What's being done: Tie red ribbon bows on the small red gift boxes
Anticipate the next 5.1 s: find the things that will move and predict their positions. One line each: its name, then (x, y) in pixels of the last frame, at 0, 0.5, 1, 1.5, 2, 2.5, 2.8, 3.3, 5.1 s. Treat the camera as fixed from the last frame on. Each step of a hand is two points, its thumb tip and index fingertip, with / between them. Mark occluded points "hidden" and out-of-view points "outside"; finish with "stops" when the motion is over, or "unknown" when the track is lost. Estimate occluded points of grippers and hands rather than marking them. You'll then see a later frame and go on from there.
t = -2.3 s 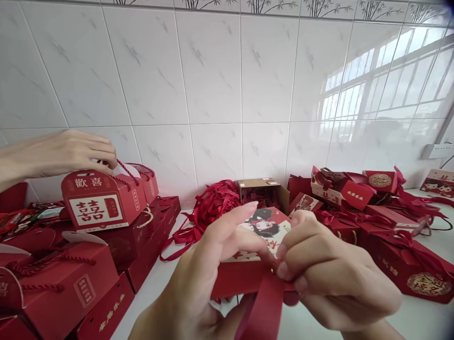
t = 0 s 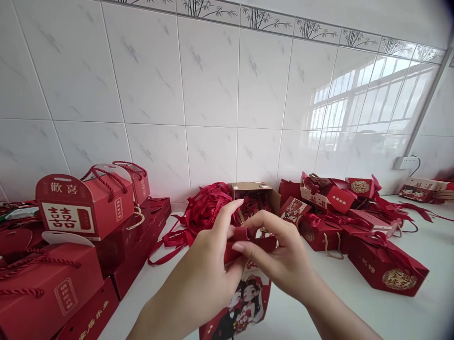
red gift box with cartoon wedding couple: (241, 295) (249, 287) (251, 286) (230, 263) (294, 184) (329, 189) stops
left hand: (238, 252)/(241, 203) (245, 251)/(245, 206) (259, 238)/(261, 236) (231, 225)/(229, 217) (222, 226)/(207, 189) (223, 232)/(213, 205) (220, 244)/(210, 224) (210, 260)/(202, 256) (212, 243)/(212, 226)
right hand: (234, 246)/(242, 239) (260, 217)/(261, 223) (259, 221)/(264, 224) (248, 235)/(248, 218) (304, 187)/(306, 172) (267, 203)/(270, 184) (263, 210)/(261, 193) (247, 253)/(243, 248) unknown

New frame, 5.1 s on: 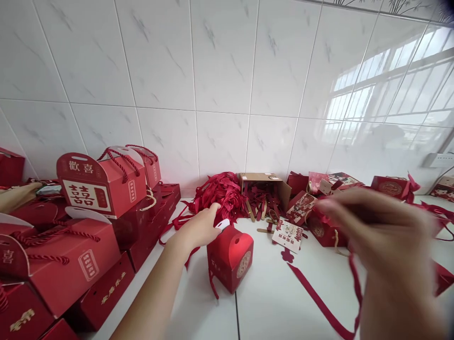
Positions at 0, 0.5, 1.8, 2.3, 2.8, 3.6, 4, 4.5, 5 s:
small red gift box with gold emblem: (231, 258) (231, 261) (230, 261) (230, 261) (229, 257) (229, 257) (231, 258) (244, 264) (247, 267)
red satin ribbon: hidden (282, 286) (273, 283) (270, 282) (266, 288) (282, 230) (273, 250) (267, 265) (266, 262)
left hand: (220, 229)/(221, 213) (227, 245)/(238, 237) (229, 240)/(237, 241) (232, 238)/(235, 243) (235, 226)/(238, 234) (218, 246)/(217, 236) (221, 243)/(219, 242) (230, 250)/(230, 239) (227, 246)/(234, 234)

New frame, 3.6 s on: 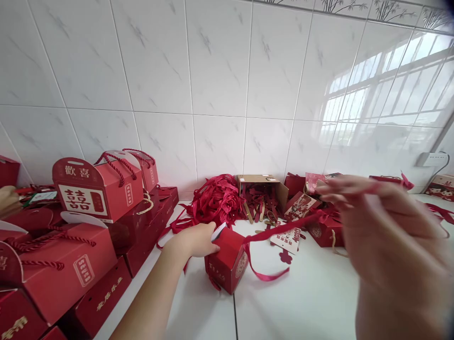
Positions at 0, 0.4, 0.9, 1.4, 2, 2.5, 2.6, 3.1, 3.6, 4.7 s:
small red gift box with gold emblem: (227, 260) (229, 260) (242, 266) (245, 269) (244, 264) (244, 264) (244, 264) (246, 262) stops
red satin ribbon: (277, 230) (270, 251) (264, 267) (264, 264) (253, 246) (248, 246) (249, 244) (244, 238) (257, 232) (258, 232)
left hand: (216, 249)/(215, 238) (219, 246)/(217, 244) (228, 252)/(228, 241) (225, 248)/(232, 236) (200, 187)/(199, 191) (225, 233)/(228, 226) (228, 242)/(230, 233) (225, 229)/(219, 236) (209, 248)/(208, 248) (214, 222)/(212, 224)

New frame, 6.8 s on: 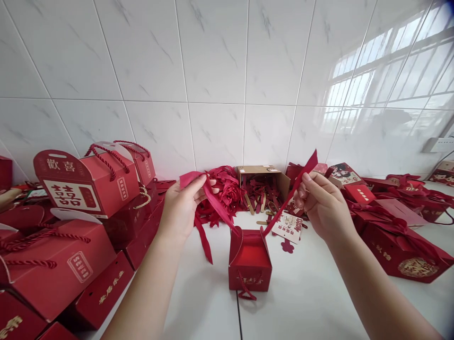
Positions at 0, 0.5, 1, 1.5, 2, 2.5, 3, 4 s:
small red gift box with gold emblem: (250, 261) (244, 261) (252, 290) (257, 277) (250, 276) (258, 287) (258, 287) (261, 293)
red satin ribbon: (265, 232) (261, 233) (271, 250) (271, 244) (268, 242) (265, 198) (262, 207) (258, 209)
left hand: (209, 177)/(208, 177) (193, 172)/(193, 173) (215, 175)/(219, 185) (208, 173)/(212, 179) (201, 172)/(205, 176) (258, 198)/(245, 190) (261, 208)/(249, 193) (237, 196)/(232, 183)
right hand: (303, 175)/(306, 189) (311, 177)/(310, 184) (303, 178)/(302, 186) (323, 172)/(320, 178) (319, 175)/(314, 179) (274, 202)/(271, 208) (269, 209)/(262, 211) (289, 194)/(301, 212)

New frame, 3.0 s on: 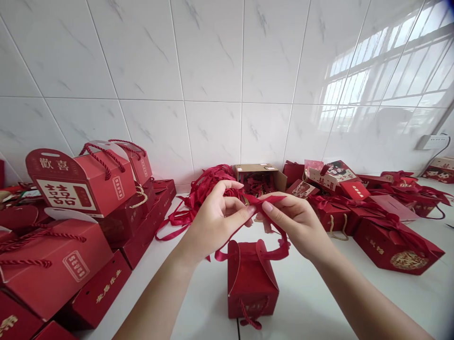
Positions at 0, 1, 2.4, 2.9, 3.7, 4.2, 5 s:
small red gift box with gold emblem: (252, 280) (255, 287) (253, 289) (256, 302) (263, 320) (257, 334) (258, 333)
red satin ribbon: (257, 203) (253, 206) (253, 263) (254, 272) (252, 273) (254, 281) (250, 293)
left hand: (255, 205)/(244, 190) (232, 193)/(227, 180) (237, 261)/(228, 269) (239, 267)/(214, 286) (252, 277)/(259, 266) (248, 291)/(261, 289) (239, 290)/(234, 311)
right hand: (263, 205)/(256, 207) (284, 191)/(295, 208) (258, 256)/(274, 261) (269, 263)/(287, 260) (256, 277)/(259, 290) (255, 291)/(261, 294) (276, 284)/(289, 294)

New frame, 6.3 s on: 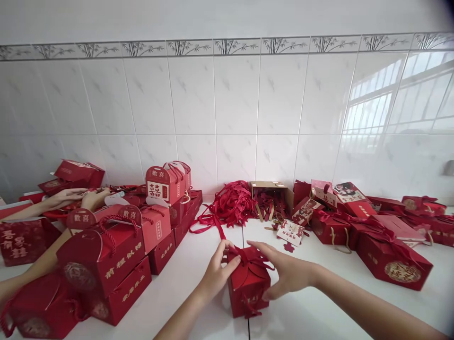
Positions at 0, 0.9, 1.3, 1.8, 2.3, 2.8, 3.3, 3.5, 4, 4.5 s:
long red ribbon strand: (219, 228) (219, 228) (219, 228) (219, 228) (219, 228) (219, 228) (225, 219) (227, 224) (206, 233) (215, 237)
long red ribbon strand: hidden hidden hidden hidden hidden hidden hidden (241, 222) (245, 236) (264, 241)
left hand: (240, 255)/(236, 251) (230, 299)/(229, 276) (238, 296)/(226, 270) (239, 257)/(228, 245) (232, 235)/(219, 229) (230, 231)/(219, 225) (231, 231)/(233, 235) (235, 237)/(237, 236) (223, 250)/(218, 238) (224, 260)/(234, 248)
right hand: (270, 306)/(248, 241) (313, 185)/(325, 171) (239, 292)/(239, 266) (240, 255)/(245, 240) (235, 236)/(240, 226) (234, 228)/(239, 224) (236, 224)/(238, 225) (238, 226)/(238, 226) (245, 270)/(249, 256) (273, 295)/(280, 270)

